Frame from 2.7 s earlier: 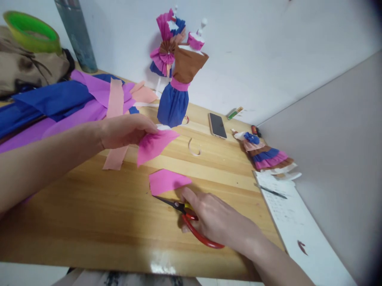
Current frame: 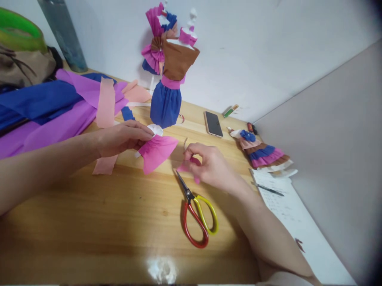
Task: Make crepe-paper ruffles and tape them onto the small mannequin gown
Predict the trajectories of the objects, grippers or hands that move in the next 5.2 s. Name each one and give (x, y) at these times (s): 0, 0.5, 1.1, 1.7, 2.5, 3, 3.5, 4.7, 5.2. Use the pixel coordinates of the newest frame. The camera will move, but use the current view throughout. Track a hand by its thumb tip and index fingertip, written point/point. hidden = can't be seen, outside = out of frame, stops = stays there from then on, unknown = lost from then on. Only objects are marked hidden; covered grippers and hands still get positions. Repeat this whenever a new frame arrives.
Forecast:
pink crepe-paper ruffle on white tape roll: (156, 150) (158, 158) (156, 168) (163, 171) (159, 173) (156, 175) (158, 169) (155, 177) (156, 178)
flat pink crepe-paper strip: (191, 168) (205, 150) (195, 157) (186, 144) (188, 151) (193, 147) (200, 138) (210, 202) (181, 178)
left hand: (156, 140)/(146, 144) (159, 150)/(156, 153) (162, 155)/(143, 167) (169, 163)/(150, 174) unknown
right hand: (188, 163)/(189, 166) (196, 143)/(195, 133) (199, 140)/(200, 133) (196, 149)/(196, 129) (196, 149)/(204, 147) (203, 145)/(215, 143) (209, 140)/(213, 130) (213, 170)/(211, 169) (189, 160)/(195, 160)

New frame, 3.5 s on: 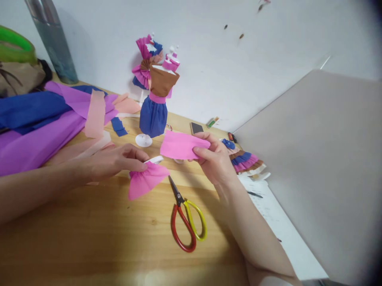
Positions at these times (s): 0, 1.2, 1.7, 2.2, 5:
pink crepe-paper ruffle on white tape roll: (146, 176) (144, 184) (145, 186) (145, 188) hidden
flat pink crepe-paper strip: (182, 145) (195, 194) (171, 180) (173, 156) (180, 144)
right hand: (192, 148)/(195, 139) (193, 173)/(194, 173) (175, 167)/(181, 166) (178, 154)/(187, 154) (180, 152)/(182, 145)

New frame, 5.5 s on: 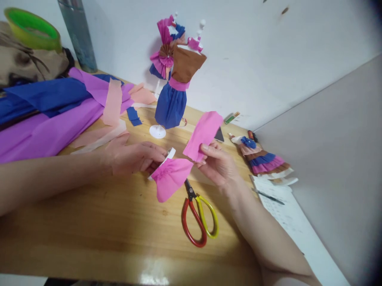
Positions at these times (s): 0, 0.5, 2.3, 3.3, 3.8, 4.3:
pink crepe-paper ruffle on white tape roll: hidden (168, 175) hidden (161, 171) (162, 168) (150, 159)
flat pink crepe-paper strip: (203, 136) (213, 142) (193, 150) (200, 145) (203, 147) (210, 144)
right hand: (198, 147)/(203, 146) (212, 137)/(211, 140) (183, 156)/(189, 152) (188, 150)/(196, 148) (189, 151)/(199, 151) (196, 148)/(203, 144)

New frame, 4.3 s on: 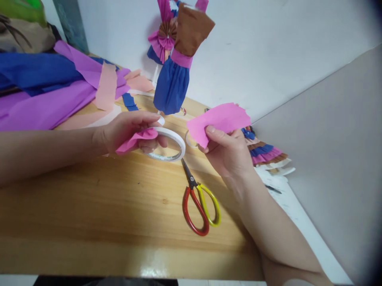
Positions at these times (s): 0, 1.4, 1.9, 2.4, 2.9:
pink crepe-paper ruffle on white tape roll: (149, 141) hidden hidden (170, 150) (170, 154)
flat pink crepe-paper strip: (217, 122) (208, 128) (205, 129) (250, 109) (236, 114)
right hand: (202, 126)/(208, 123) (190, 135)/(199, 137) (189, 135)/(199, 139) (225, 114)/(232, 118) (215, 118)/(221, 120)

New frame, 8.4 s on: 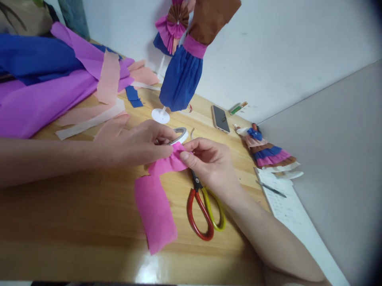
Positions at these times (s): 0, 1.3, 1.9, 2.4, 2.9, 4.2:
pink crepe-paper ruffle on white tape roll: (171, 156) (175, 144) (175, 139) (173, 148) (173, 150) (171, 146)
flat pink crepe-paper strip: (155, 212) (155, 212) (155, 212) (155, 212) (158, 212) (170, 227)
right hand: (175, 152)/(180, 154) (178, 153)/(180, 162) (162, 171)/(154, 169) (153, 185)/(144, 182) (153, 186)/(150, 186) (170, 217)/(162, 222)

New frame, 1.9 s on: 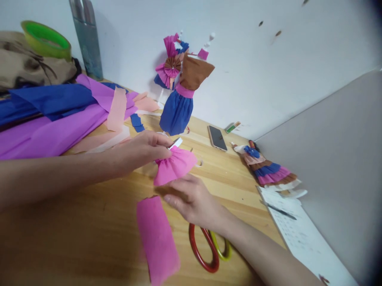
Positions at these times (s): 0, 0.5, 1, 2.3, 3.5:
pink crepe-paper ruffle on white tape roll: (174, 164) (173, 172) (173, 174) (171, 170) (162, 168)
flat pink crepe-paper strip: (158, 238) (158, 238) (160, 237) (170, 250) (204, 166)
left hand: (171, 156)/(168, 163) (168, 163)/(166, 171) (172, 166)/(169, 175) (168, 165)/(158, 168) (174, 153)/(158, 161)
right hand: (164, 193)/(156, 192) (155, 208)/(147, 205) (155, 209)/(152, 209) (170, 241)/(164, 246) (206, 151)/(209, 141)

